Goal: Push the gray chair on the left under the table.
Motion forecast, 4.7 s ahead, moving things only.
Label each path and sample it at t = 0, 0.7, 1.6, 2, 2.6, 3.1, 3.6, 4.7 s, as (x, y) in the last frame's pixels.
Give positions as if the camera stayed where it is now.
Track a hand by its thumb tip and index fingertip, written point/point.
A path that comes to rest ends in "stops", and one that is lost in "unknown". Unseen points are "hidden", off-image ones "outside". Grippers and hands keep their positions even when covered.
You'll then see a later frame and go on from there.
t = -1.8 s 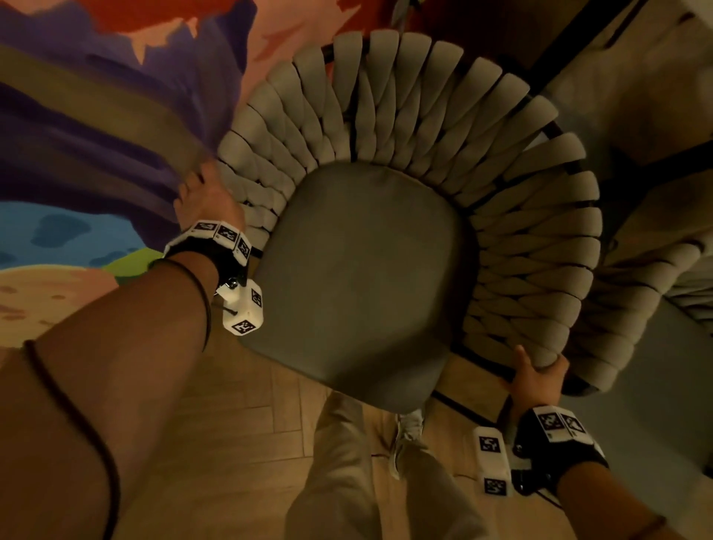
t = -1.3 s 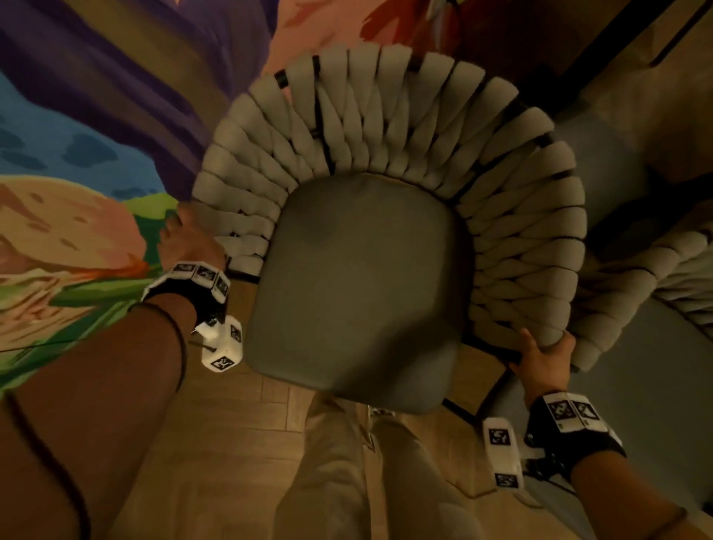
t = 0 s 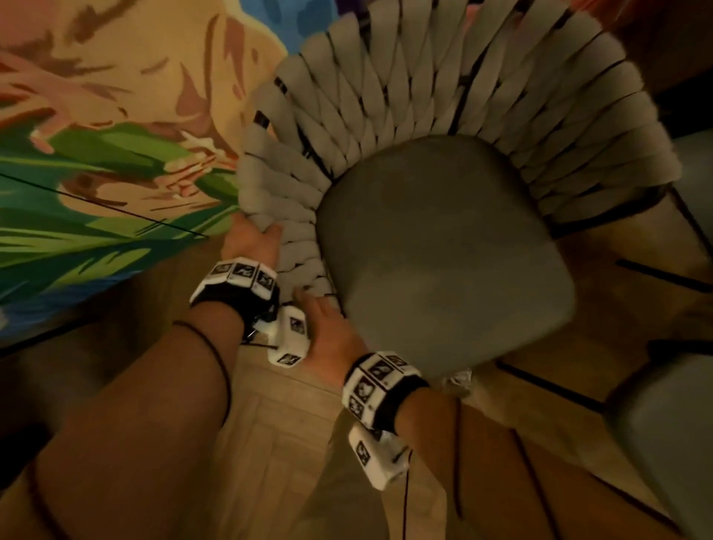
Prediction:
gray chair with woven backrest: (435, 195) (383, 221) (424, 181) (438, 168) (458, 153) (484, 137) (491, 130) (491, 130)
gray chair with woven backrest: (672, 429) (672, 429) (672, 429) (672, 429) (672, 429) (672, 429) outside outside
left hand: (278, 223)/(246, 216) (287, 338)/(250, 341) (323, 244)/(296, 241) (356, 248)/(329, 241) (395, 203)/(365, 205) (439, 185)/(390, 186) (603, 209)/(595, 218) (669, 482)/(639, 451)
right hand: (281, 347)/(302, 287) (345, 431)/(327, 363) (500, 344)/(483, 342) (549, 321)/(528, 324) (601, 263)/(601, 282) (693, 222)/(676, 238) outside outside

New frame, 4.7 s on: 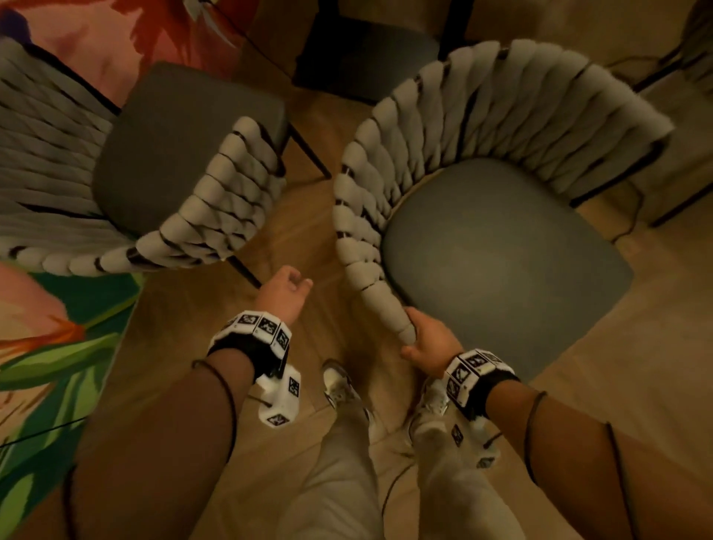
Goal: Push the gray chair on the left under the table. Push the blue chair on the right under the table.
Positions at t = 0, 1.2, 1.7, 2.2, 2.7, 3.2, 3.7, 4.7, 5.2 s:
gray chair with woven backrest: (485, 217) (514, 215) (485, 217) (472, 207) (471, 199) (492, 177) (486, 152) (621, 71) (621, 71)
blue chair with woven backrest: (693, 50) (693, 50) (693, 50) (693, 50) (693, 50) (693, 50) (693, 50) outside outside
left hand: (311, 278)/(301, 277) (421, 272)/(394, 269) (442, 328)/(407, 338) (424, 295)/(384, 322) (436, 301)/(401, 323) (552, 229)/(539, 247) (574, 193)/(575, 205) outside outside
right hand: (397, 352)/(397, 314) (568, 379)/(541, 352) (614, 330)/(582, 305) (618, 271)/(614, 281) (638, 246)/(632, 252) (659, 172)/(652, 178) (649, 125)/(641, 133) outside outside

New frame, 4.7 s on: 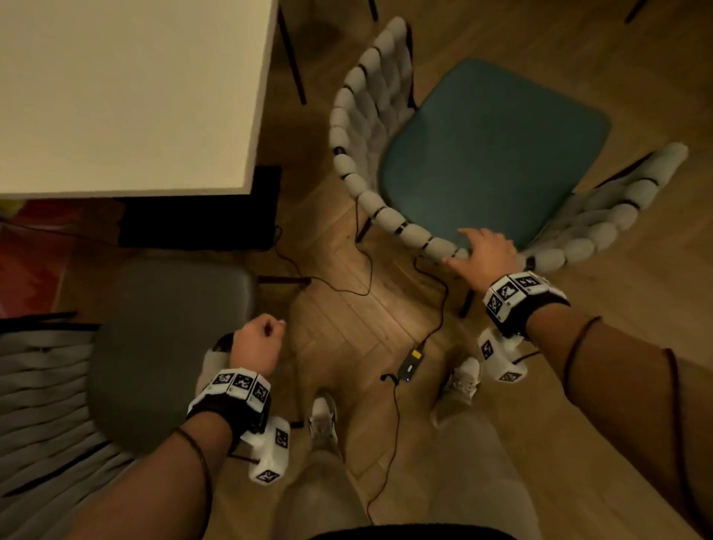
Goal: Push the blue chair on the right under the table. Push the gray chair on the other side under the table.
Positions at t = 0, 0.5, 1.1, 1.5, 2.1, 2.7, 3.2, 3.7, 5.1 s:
blue chair with woven backrest: (485, 173) (464, 176) (474, 153) (469, 132) (466, 127) (455, 118) (460, 103) (454, 100) outside
left hand: (281, 321)/(282, 336) (394, 207)/(356, 212) (429, 193)/(384, 214) (453, 195)/(427, 223) (528, 185)/(521, 211) (488, 196)/(473, 225) (525, 188)/(529, 204) (539, 166)/(546, 190) outside
right hand: (446, 260)/(460, 234) (574, 233)/(598, 234) (615, 173)/(629, 161) (614, 113)/(619, 97) (590, 38)/(573, 24) outside outside outside outside

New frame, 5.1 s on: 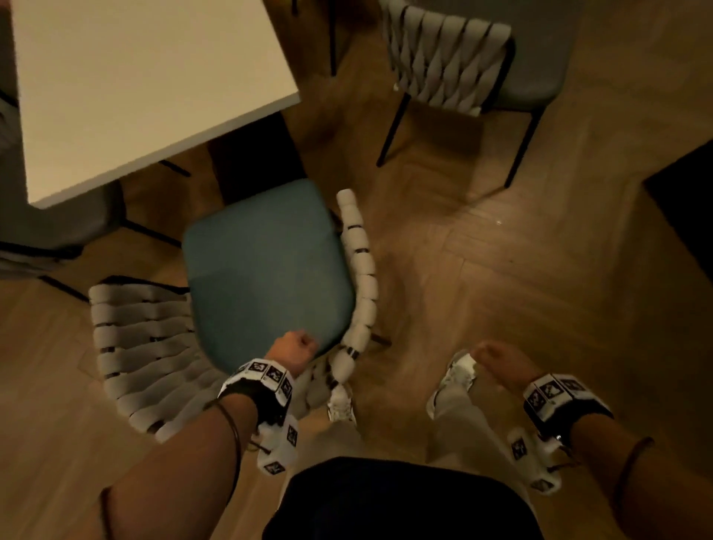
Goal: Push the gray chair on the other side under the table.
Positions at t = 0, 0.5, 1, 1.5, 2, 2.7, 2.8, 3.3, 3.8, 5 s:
gray chair with woven backrest: (485, 56) (485, 56) (485, 56) (485, 56) outside (490, 45) (498, 52) (490, 67) (458, 71) (445, 71)

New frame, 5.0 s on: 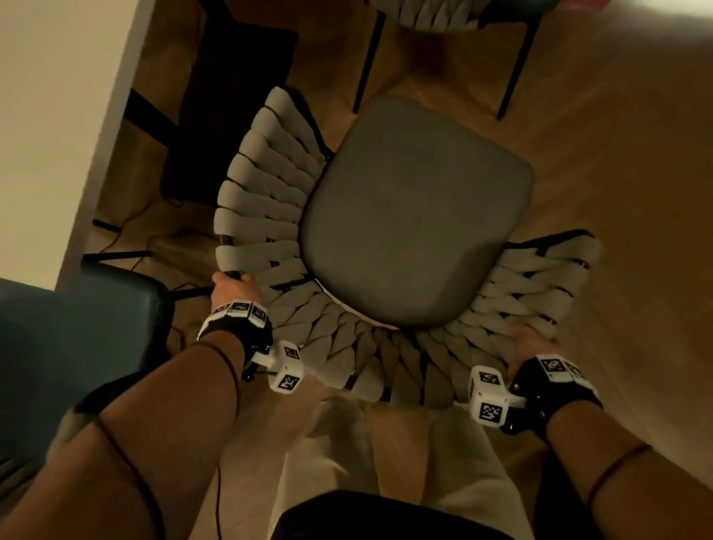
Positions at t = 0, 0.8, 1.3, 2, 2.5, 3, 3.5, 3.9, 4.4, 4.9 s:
gray chair with woven backrest: (396, 251) (405, 233) (411, 221) (431, 211) (427, 212) (426, 214) (394, 193) (385, 189) (372, 167) (368, 159)
left hand: (241, 279)/(229, 282) (285, 314)/(265, 334) (298, 322)/(289, 338) (372, 335)/(358, 355) (357, 329)/(345, 356) (358, 331)/(348, 358) (342, 303)/(335, 333) (302, 286)/(291, 311) (324, 267)/(317, 294) (302, 247)/(295, 274)
right hand: (490, 347)/(515, 333) (575, 204)/(566, 239) (578, 174)/(580, 201) (589, 95)/(580, 123) (594, 127)/(583, 154) (592, 128)/(583, 153) (544, 66)/(534, 89) (541, 127)/(543, 137) (512, 53)/(518, 58) (508, 66)/(511, 72)

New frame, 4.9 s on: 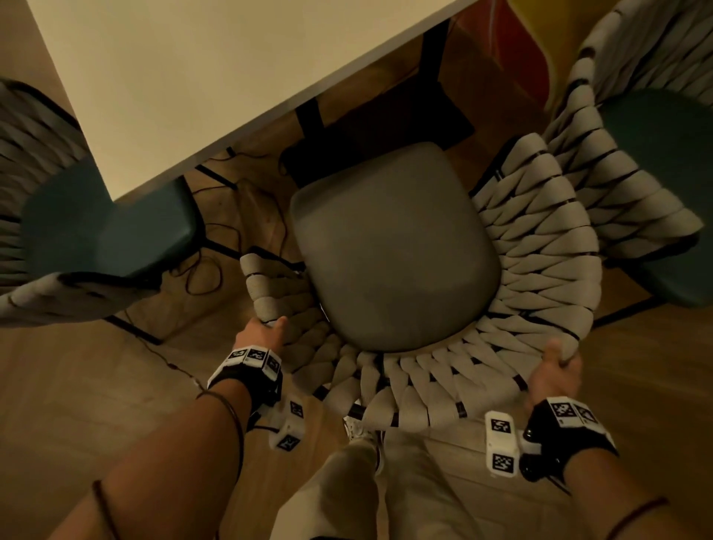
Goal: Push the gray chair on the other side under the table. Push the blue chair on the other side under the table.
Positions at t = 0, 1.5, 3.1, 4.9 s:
gray chair with woven backrest: (414, 284) (426, 262) hidden hidden
left hand: (285, 316)/(267, 326) (308, 319)/(301, 340) unknown
right hand: (561, 342)/(567, 343) (549, 326)/(569, 332) unknown

